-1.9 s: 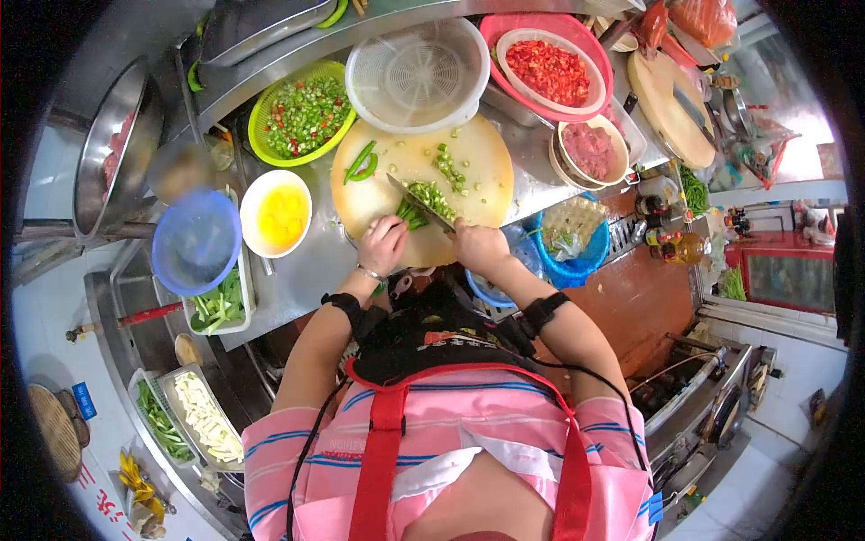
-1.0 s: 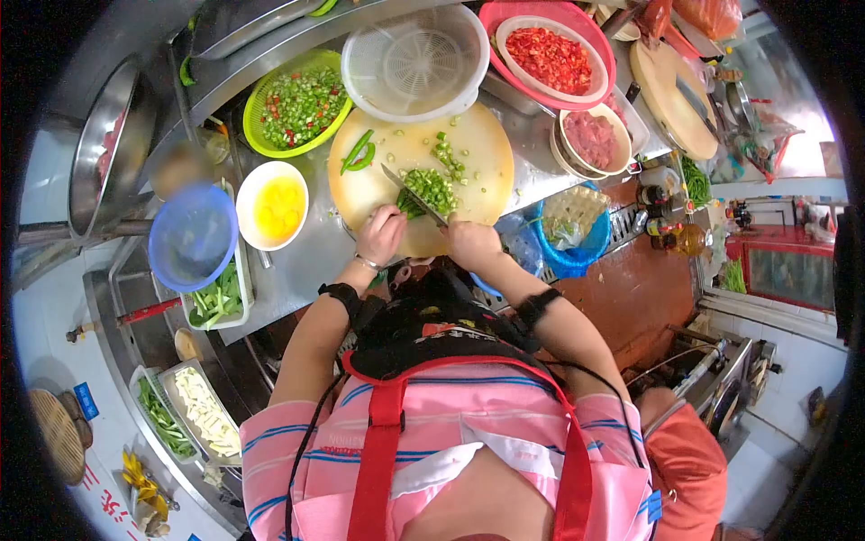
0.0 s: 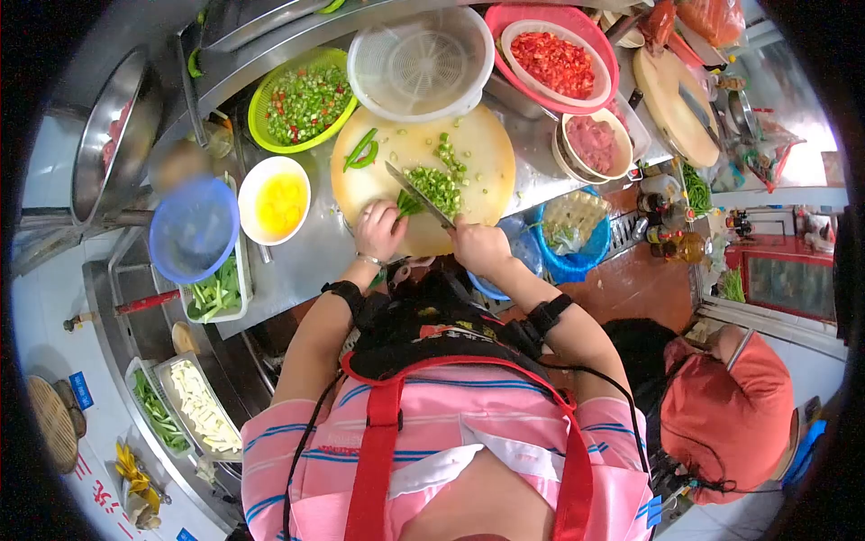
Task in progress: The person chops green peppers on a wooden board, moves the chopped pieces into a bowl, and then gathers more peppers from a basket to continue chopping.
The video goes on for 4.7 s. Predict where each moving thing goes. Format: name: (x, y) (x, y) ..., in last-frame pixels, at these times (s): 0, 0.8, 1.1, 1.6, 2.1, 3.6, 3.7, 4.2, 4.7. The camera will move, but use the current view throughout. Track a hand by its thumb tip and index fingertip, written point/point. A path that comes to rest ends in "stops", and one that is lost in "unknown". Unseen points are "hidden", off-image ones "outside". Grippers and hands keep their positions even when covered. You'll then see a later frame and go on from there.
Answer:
steel cleaver: (422, 196) (409, 204) (408, 202) (412, 200) (411, 206) (481, 182) (494, 194) (453, 208) (367, 79)
large pile of chopped green pepper: (435, 188) (435, 188) (435, 188) (435, 188) (435, 188) (443, 188) (446, 190) (436, 174) (320, 90)
left hand: (403, 218)/(397, 213) (397, 221)/(393, 218) (393, 225)/(389, 224) (394, 208)/(389, 203) (391, 227)/(386, 222) (436, 206)/(413, 151) (439, 211)/(426, 157) (450, 186)/(435, 163) (325, 81)/(313, 72)
right hand: (446, 232)/(460, 229) (439, 237)/(454, 234) (438, 239)/(453, 234) (440, 235)/(455, 231) (443, 240)/(457, 236) (506, 221)/(512, 221) (508, 232)/(509, 230) (453, 242)/(452, 239) (399, 115)/(406, 109)

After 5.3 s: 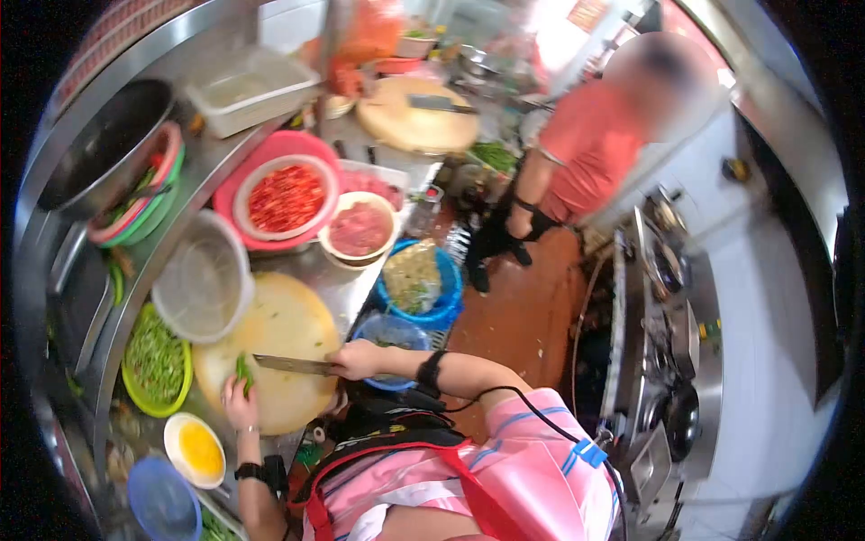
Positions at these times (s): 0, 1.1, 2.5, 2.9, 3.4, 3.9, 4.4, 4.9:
steel cleaver: (296, 365) (299, 345) (292, 381) (297, 389) (304, 386) (306, 370) (291, 380) (280, 384)
curved green pepper: (247, 377) (269, 387) stops
straight green pepper: (241, 368) (274, 389) (282, 401) (282, 401) (281, 402) (286, 391) (285, 392) (280, 397)
left hand: (251, 386)/(242, 378) (256, 394)/(259, 392) (259, 405)/(258, 407) (267, 414)/(261, 413) (271, 415)/(268, 416) (289, 404)/(277, 401) stops
right hand: (334, 373)/(332, 365) (346, 362)/(341, 352) (329, 369)/(328, 362) (337, 372)/(336, 364) (342, 367)/(337, 360) (348, 376)/(349, 365) (330, 387)/(335, 379) (325, 388)/(326, 380)

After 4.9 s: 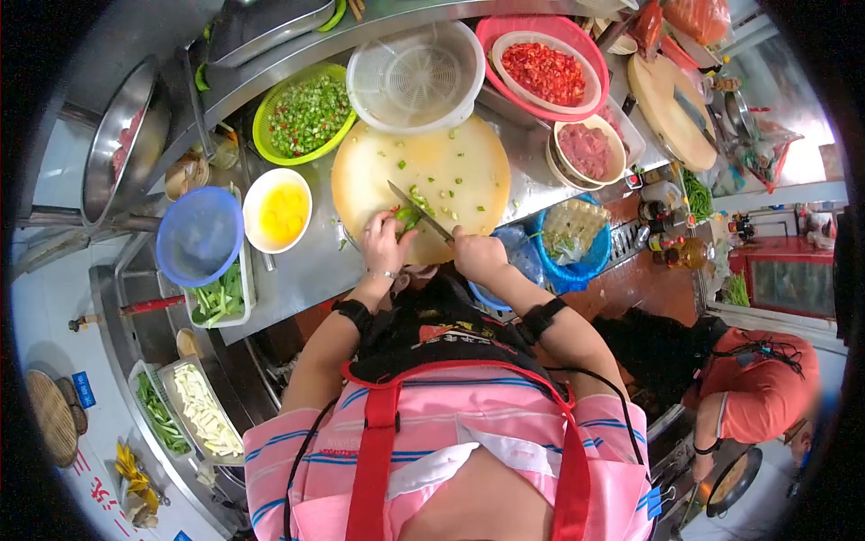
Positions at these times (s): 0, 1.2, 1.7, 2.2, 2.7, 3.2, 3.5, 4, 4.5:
steel cleaver: (422, 212) (409, 216) (410, 218) (399, 223) (478, 211) (438, 187) (501, 203) (446, 222) (360, 106)
small pile of chopped green pepper: (419, 203) (419, 203) (419, 203) (419, 203) (419, 203) (419, 203) (421, 201) (427, 191) (319, 100)
left hand: (409, 231)/(399, 227) (396, 230)/(392, 227) (388, 232)/(383, 231) (383, 235)/(381, 234) (389, 233)/(382, 222) (407, 179)/(392, 142) (428, 211)/(426, 180) (439, 195)/(431, 177) (294, 91)/(295, 86)
right hand: (459, 248)/(465, 243) (442, 248)/(454, 244) (440, 250)/(453, 244) (435, 252)/(447, 246) (485, 229)/(487, 221) (488, 219)/(489, 213) (512, 236)/(515, 241) (448, 251)/(447, 256) (395, 146)/(404, 136)

